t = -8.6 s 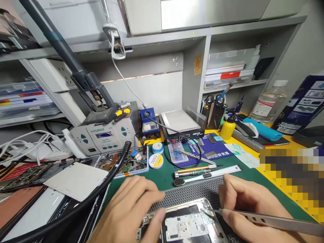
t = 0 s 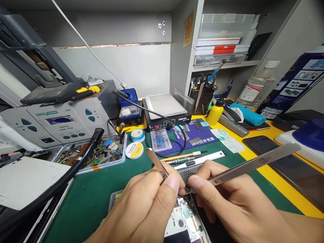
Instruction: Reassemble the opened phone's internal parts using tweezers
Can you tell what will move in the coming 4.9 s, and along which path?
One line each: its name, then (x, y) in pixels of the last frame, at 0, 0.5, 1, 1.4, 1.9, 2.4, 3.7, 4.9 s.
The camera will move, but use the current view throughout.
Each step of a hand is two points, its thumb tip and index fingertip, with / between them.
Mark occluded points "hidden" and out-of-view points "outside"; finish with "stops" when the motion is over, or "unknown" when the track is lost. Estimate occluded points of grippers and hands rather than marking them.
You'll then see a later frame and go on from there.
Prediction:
long steel tweezers: (244, 168) (244, 168) (242, 168) (239, 171) (232, 175) (231, 175) (234, 178) (239, 185)
perforated steel tweezers: (162, 171) (162, 169) (163, 175) (176, 170) (181, 173) (178, 172) stops
left hand: (181, 171)/(186, 190) (178, 167)/(182, 173) (142, 137)/(173, 158) (166, 122)/(185, 164) (179, 134)/(200, 184) (175, 130)/(197, 181) (168, 132)/(194, 183) (168, 134)/(194, 186)
right hand: (189, 177)/(200, 201) (190, 176)/(202, 201) (188, 175)/(204, 198) (191, 176)/(204, 201) (191, 178)/(197, 199) (192, 178)/(195, 197) (195, 180)/(194, 200) (199, 188)/(199, 214)

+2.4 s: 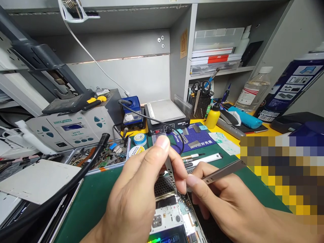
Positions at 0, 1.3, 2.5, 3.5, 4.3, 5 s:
long steel tweezers: (220, 173) (221, 176) (224, 181) (216, 166) (216, 168) (221, 183)
left hand: (167, 135)/(186, 176) (162, 136)/(184, 179) stops
right hand: (186, 176)/(189, 194) (188, 178)/(187, 196) (190, 184)/(191, 207) (188, 171)/(193, 196) (187, 173)/(188, 191) (192, 186)/(185, 200)

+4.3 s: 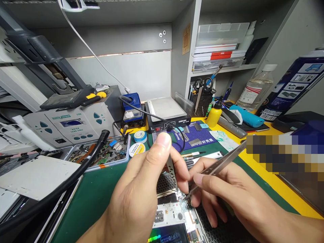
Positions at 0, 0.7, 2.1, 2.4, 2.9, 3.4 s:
long steel tweezers: (219, 166) (224, 181) (225, 183) (217, 178) (226, 165) (220, 166)
right hand: (189, 170)/(190, 189) (193, 184)/(187, 198) (192, 185)/(186, 198) (186, 178)/(185, 194) (188, 174)/(189, 194) (185, 172)/(189, 193)

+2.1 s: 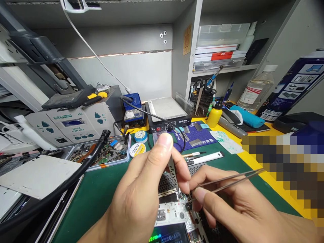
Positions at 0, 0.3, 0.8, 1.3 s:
long steel tweezers: (225, 183) (218, 178) (226, 165) (221, 166)
right hand: (193, 185)/(187, 198) (187, 178)/(186, 194) (189, 174)/(190, 194) (186, 172)/(190, 193)

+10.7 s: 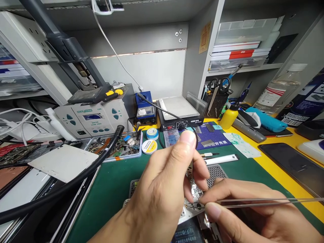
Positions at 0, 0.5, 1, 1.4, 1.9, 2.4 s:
long steel tweezers: hidden hidden hidden (263, 160) (249, 164) (236, 172)
perforated steel tweezers: (191, 170) (183, 164) (165, 172) (164, 163) (164, 168) (162, 161)
left hand: (189, 131)/(207, 178) (180, 122)/(201, 173) (174, 136)/(188, 163) (173, 139)/(184, 159) (173, 145)/(181, 158) (175, 163)/(176, 169)

